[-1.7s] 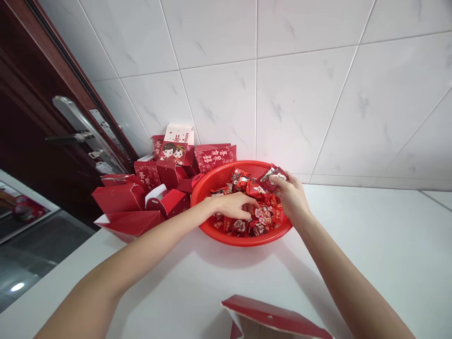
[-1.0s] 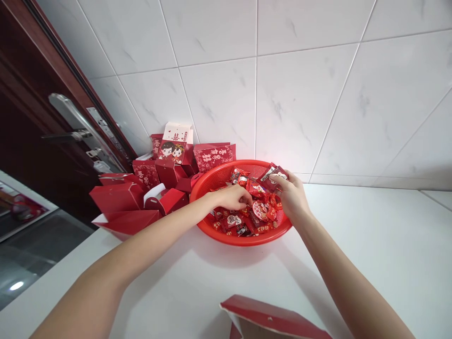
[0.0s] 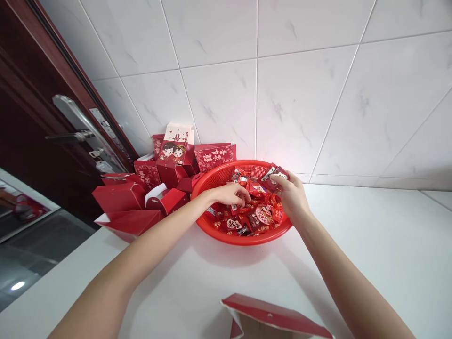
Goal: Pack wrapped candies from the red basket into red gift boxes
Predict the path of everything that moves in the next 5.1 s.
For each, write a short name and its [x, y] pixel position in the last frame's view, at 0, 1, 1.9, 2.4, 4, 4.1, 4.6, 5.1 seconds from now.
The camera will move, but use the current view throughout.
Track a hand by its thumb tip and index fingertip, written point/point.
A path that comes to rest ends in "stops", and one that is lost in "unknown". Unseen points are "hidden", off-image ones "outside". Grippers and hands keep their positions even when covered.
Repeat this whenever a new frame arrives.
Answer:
white and red wrapped candy: hidden hidden hidden [261, 185] hidden [268, 194] [271, 195] [258, 189]
left hand: [237, 204]/[249, 205] [245, 198]/[238, 200] [253, 195]/[261, 183] [237, 181]/[240, 184] unknown
right hand: [270, 174]/[274, 173] [275, 174]/[278, 173] [279, 173]/[284, 175] [279, 173]/[283, 174] [281, 173]/[285, 173] [281, 173]/[286, 174] [281, 173]/[287, 175] [285, 171]/[288, 172]

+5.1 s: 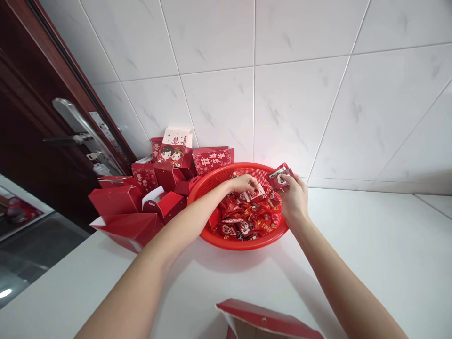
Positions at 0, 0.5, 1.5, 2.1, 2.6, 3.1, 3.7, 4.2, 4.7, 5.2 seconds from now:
left hand: [252, 195]/[257, 193] [256, 188]/[256, 181] [249, 212]/[263, 207] [249, 189]/[253, 191] [254, 207]/[260, 207] [259, 216]/[263, 217] [267, 190]/[265, 199] [269, 200]/[267, 205] [268, 203]/[271, 208] [265, 186]/[269, 190]

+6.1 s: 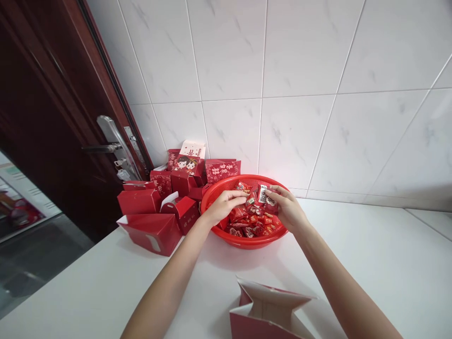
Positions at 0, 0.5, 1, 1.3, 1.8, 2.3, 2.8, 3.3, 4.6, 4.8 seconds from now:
bunch of red wrapped candies: [266, 195] [265, 199] [264, 200] [262, 202] [260, 204] [259, 203] [261, 204] [260, 202] [280, 192] [279, 193]
left hand: [251, 200]/[252, 197] [249, 197]/[250, 196] [249, 196]/[247, 192] [250, 196]/[250, 191] [252, 203]/[251, 191] [254, 202]/[254, 190] [254, 200]/[250, 186] [250, 196]/[250, 188] [277, 189]/[276, 180] [271, 189]/[272, 179]
right hand: [263, 190]/[266, 190] [262, 193]/[267, 192] [260, 194]/[266, 195] [258, 196]/[264, 197] [256, 198]/[261, 193] [255, 195]/[258, 191] [255, 194]/[256, 190] [257, 195]/[259, 191] [276, 185]/[275, 181] [278, 183]/[277, 183]

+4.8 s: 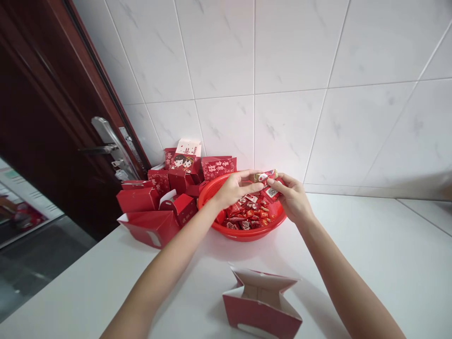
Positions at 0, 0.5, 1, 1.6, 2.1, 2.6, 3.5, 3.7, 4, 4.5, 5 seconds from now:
red and gold candy packet: hidden [237, 184] [240, 185] [238, 183] [244, 190] [246, 186] [246, 187] [247, 189] [247, 192] [238, 187] [251, 190]
left hand: [262, 184]/[263, 175] [231, 193]/[232, 194] [244, 193]/[239, 182] [252, 175]/[235, 176] [258, 177]/[250, 182] [245, 172]/[242, 177] [242, 179]/[245, 180] [247, 183]/[243, 182] [249, 195]/[246, 181] [241, 180]/[238, 177] [249, 184]/[250, 177]
right hand: [268, 178]/[268, 179] [271, 175]/[273, 176] [270, 175]/[272, 177] [273, 175]/[274, 176] [268, 178]/[269, 180] [264, 183]/[265, 185] [265, 188]/[267, 187] [264, 191]/[267, 190] [264, 188]/[266, 188] [268, 186]/[269, 185] [260, 191]/[264, 184]

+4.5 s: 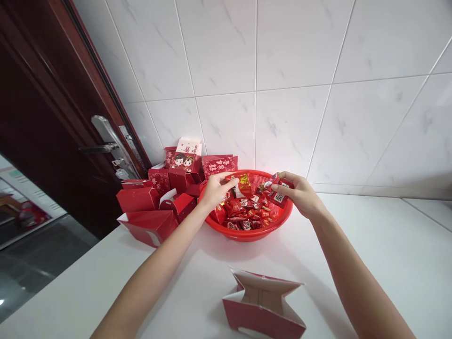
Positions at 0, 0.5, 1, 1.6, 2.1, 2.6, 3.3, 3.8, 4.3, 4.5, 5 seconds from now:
bunch of red wrapped candies: [276, 190] [270, 193] [269, 188] [264, 189] [264, 190] [272, 186] [271, 191] [282, 184] [290, 194] [298, 203] outside
red gift box with oval window: [263, 307] [263, 307] [263, 307] [263, 307] [263, 307] [263, 307] [263, 307] [263, 307] [263, 305] [263, 305] outside
red and gold candy packet: [240, 186] [253, 189] [255, 190] [255, 195] [254, 196] [252, 190] [252, 193] [261, 185] [267, 197] [272, 211] hidden
left hand: [243, 178]/[240, 175] [251, 182]/[252, 175] [266, 191]/[264, 178] [259, 187]/[259, 186] [258, 190]/[256, 189] [249, 188]/[246, 172] [254, 188]/[245, 174] [230, 221]/[236, 227] [246, 272]/[257, 271] [248, 275]/[257, 268] [242, 324]/[264, 291]
right hand: [271, 184]/[272, 184] [263, 190]/[266, 182] [265, 182]/[269, 179] [263, 182]/[267, 182] [261, 183]/[265, 185] [271, 179]/[275, 180] [266, 185]/[272, 185] [276, 177]/[286, 179] [287, 186]/[292, 184] [295, 198]/[293, 186] outside/[291, 312]

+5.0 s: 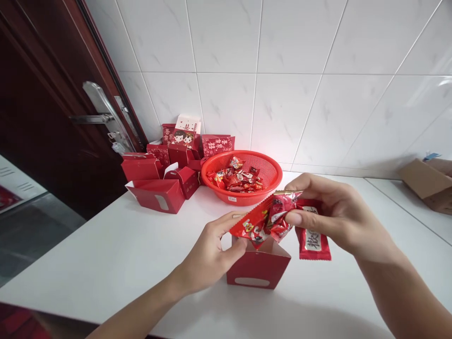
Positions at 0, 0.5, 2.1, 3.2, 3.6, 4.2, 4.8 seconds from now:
bunch of red wrapped candies: [284, 219] [273, 253] [279, 216] [280, 211] [275, 197] [282, 214] [279, 207]
red gift box with oval window: [256, 261] [252, 273] [262, 244] [261, 232] [260, 226] [261, 229] [259, 226]
red and gold candy packet: [252, 226] [251, 256] [258, 225] hidden hidden hidden hidden
left hand: [246, 237]/[261, 219] [235, 260]/[256, 222] [249, 218]/[263, 231] [254, 209]/[264, 216] [253, 206]/[257, 208] [253, 208]/[269, 208] [253, 206]/[261, 206]
right hand: [284, 220]/[282, 204] [274, 246]/[271, 256] [279, 209]/[274, 213] [277, 205]/[274, 208] [269, 201]/[269, 197] [269, 219]/[264, 224] [262, 206]/[259, 208]

